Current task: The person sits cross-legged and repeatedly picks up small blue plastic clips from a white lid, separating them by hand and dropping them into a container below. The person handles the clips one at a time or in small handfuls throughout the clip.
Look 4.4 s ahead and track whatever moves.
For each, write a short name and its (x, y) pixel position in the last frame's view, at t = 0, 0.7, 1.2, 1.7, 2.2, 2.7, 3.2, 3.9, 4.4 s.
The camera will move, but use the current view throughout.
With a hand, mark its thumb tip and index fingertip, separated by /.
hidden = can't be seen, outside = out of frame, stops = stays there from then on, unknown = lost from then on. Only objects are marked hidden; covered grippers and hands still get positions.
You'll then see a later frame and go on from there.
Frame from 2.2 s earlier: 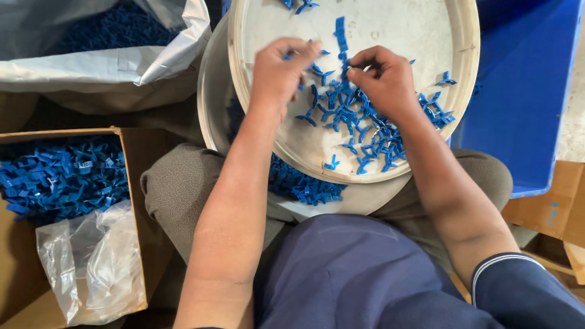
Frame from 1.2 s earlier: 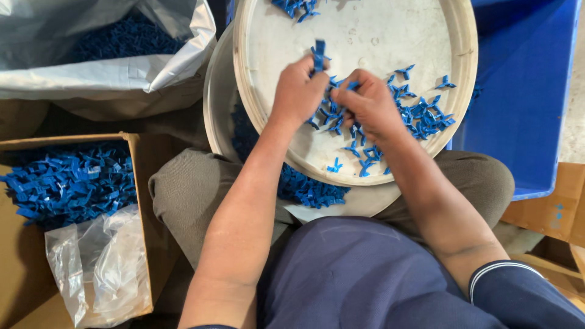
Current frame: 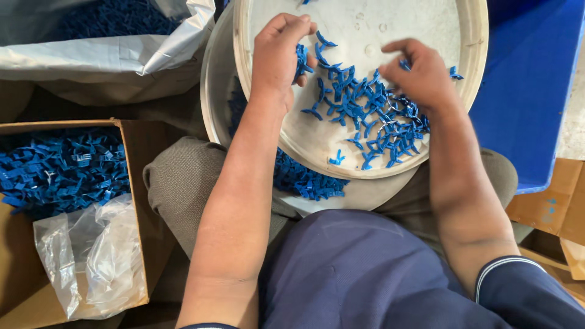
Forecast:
handful of blue plastic clips: (302, 60) (281, 43) (290, 44) (319, 56) (303, 47) (291, 39) (284, 36) (285, 32) (282, 38)
left hand: (303, 19)/(308, 31) (278, 14)/(272, 7) (293, 18)/(290, 13) (345, 49)/(338, 59) (306, 18)/(303, 10) (317, 18)/(315, 28) (307, 14)/(309, 22) (307, 10)/(309, 20) (307, 16)/(308, 23)
right hand: (378, 67)/(381, 46) (323, 46)/(330, 32) (333, 32)/(339, 27) (350, 34)/(354, 33) (354, 44)/(361, 29) (354, 34)/(357, 25) (323, 57)/(337, 36) (359, 15)/(368, 28) (342, 4)/(351, 2)

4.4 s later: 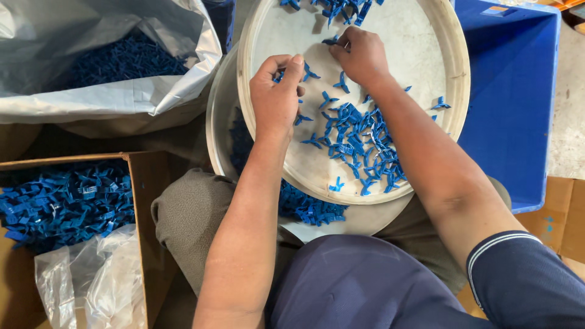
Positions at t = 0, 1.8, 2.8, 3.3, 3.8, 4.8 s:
handful of blue plastic clips: (280, 77) (249, 65) hidden hidden hidden hidden
small cluster of blue plastic clips: (340, 8) (340, 8) (340, 8) (340, 8) (354, 6) (322, 36)
left hand: (302, 58)/(303, 63) (214, 30)/(235, 32) (328, 86)/(309, 54) (365, 104)/(367, 68) (342, 36)/(360, 5) (342, 103)/(340, 101)
right hand: (333, 43)/(341, 41) (283, 106)/(283, 85) unknown

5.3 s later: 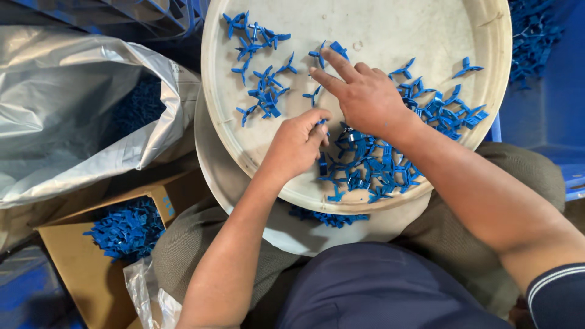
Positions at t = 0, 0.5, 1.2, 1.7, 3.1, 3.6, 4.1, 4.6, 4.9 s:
few blue plastic clips: (322, 123) (316, 127) (303, 117) (291, 107) (286, 103) (278, 110) (256, 110) (262, 124) (266, 133)
left hand: (326, 128)/(332, 120) (324, 134)/(325, 129) (311, 98)/(289, 77) (315, 101)/(318, 110) (287, 84)/(294, 93) (263, 75)/(292, 84) (249, 81)/(254, 83) (180, 64)/(198, 76) (241, 76)/(246, 87)
right hand: (346, 98)/(318, 71) (350, 82)/(337, 64) (342, 85)/(335, 73) (331, 124)/(333, 115) unknown

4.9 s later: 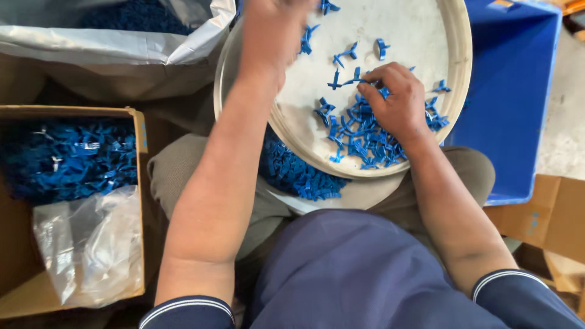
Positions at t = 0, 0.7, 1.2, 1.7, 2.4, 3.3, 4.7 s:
few blue plastic clips: (296, 80) (296, 101) (291, 92) (283, 97) (276, 74) (322, 87) (294, 81)
left hand: (309, 13)/(302, 26) (299, 77)/(304, 75) (308, 83)/(302, 88) (284, 79)/(284, 74) (295, 63)/(291, 64) (331, 91)/(322, 96) (309, 66)/(312, 73)
right hand: (361, 90)/(367, 84) (351, 83)/(350, 69) (314, 93)/(316, 81) (355, 92)/(353, 73) (344, 79)/(342, 71) (344, 99)/(343, 92) (336, 65)/(334, 58)

